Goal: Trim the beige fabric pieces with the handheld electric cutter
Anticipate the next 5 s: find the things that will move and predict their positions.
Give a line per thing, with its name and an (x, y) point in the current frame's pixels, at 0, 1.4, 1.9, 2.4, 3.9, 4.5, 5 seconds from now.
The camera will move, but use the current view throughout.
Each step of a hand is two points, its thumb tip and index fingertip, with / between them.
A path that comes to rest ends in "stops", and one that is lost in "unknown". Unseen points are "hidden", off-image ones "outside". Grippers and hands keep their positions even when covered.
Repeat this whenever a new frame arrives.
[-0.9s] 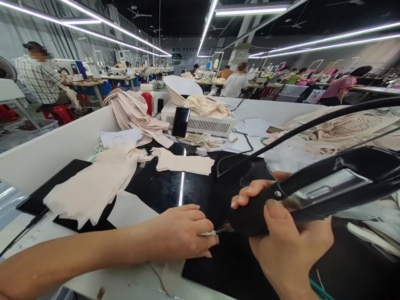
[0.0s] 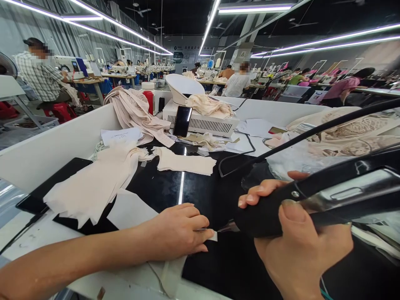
black handheld electric cutter: (322, 198) (316, 216) (292, 202) (300, 208) (333, 213) (334, 217) (306, 226)
curved pale beige fabric piece: (159, 235) (168, 241) (171, 240) (172, 239) (163, 235) (162, 233) (151, 220)
left hand: (206, 249)/(206, 233) (188, 237)/(188, 236) (192, 238)/(191, 237) (191, 238)/(189, 238) (191, 236)/(191, 235) (188, 234)/(193, 234) (154, 229)/(187, 236)
right hand: (269, 186)/(286, 175) (263, 201)/(284, 187) (254, 188)/(271, 174) (266, 193)/(284, 175) (269, 203)/(283, 192) (260, 201)/(278, 190) (243, 218)/(268, 209)

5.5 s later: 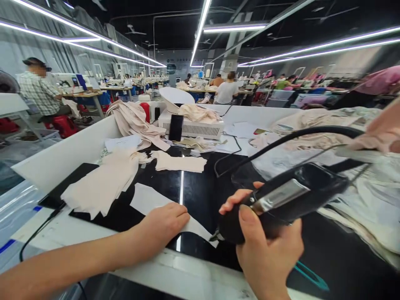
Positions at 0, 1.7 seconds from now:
curved pale beige fabric piece: (172, 213) (182, 213)
left hand: (171, 224)/(186, 227) outside/(206, 235)

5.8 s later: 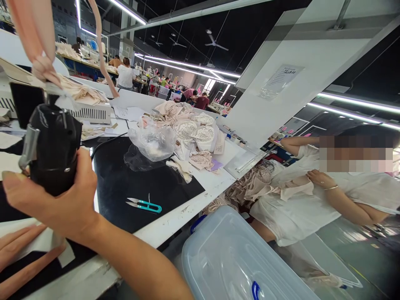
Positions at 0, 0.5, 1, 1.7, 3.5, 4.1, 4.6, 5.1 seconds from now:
black handheld electric cutter: hidden hidden (74, 150) (88, 144) (100, 163) (108, 171) (115, 169) (105, 172)
curved pale beige fabric piece: hidden hidden (17, 236) (53, 220) hidden (4, 233) (35, 226) (42, 229)

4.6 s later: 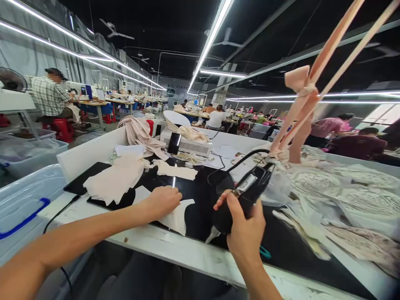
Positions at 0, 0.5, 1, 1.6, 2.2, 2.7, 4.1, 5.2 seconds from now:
black handheld electric cutter: (242, 197) (241, 195) (237, 191) (236, 192) (239, 193) (241, 194) (234, 197) (225, 185)
curved pale beige fabric piece: (168, 210) (170, 215) (169, 219) (168, 219) (166, 220) (166, 223) (166, 228) (167, 232)
left hand: (178, 204)/(177, 206) (177, 216)/(182, 219) (176, 217)/(181, 220) (174, 219)/(178, 222) (181, 230)/(181, 235) (185, 244)/(186, 244) (186, 263)/(190, 244) (186, 278)/(192, 246)
right hand: (227, 189)/(239, 192) (221, 186)/(231, 188) (215, 185)/(227, 186) (215, 186)/(225, 185) (214, 188)/(225, 187) (215, 190)/(225, 188) (219, 190)/(227, 185) (205, 180)/(218, 179)

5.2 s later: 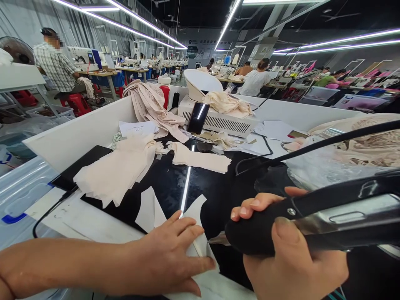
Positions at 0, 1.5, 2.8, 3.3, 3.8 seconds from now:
black handheld electric cutter: (319, 218) (309, 217) hidden (304, 216) (298, 206)
curved pale beige fabric piece: (178, 233) (177, 243) (189, 255) stops
left hand: (202, 299)/(212, 260) (198, 279)/(206, 251) (196, 255)/(201, 247) stops

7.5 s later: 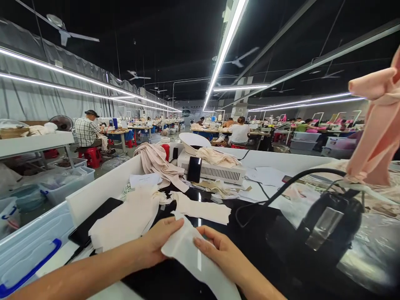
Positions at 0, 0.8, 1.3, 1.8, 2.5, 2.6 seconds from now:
curved pale beige fabric piece: (197, 258) (203, 214) stops
left hand: (193, 214)/(183, 229) (189, 197)/(184, 196) (178, 211)/(180, 209) unknown

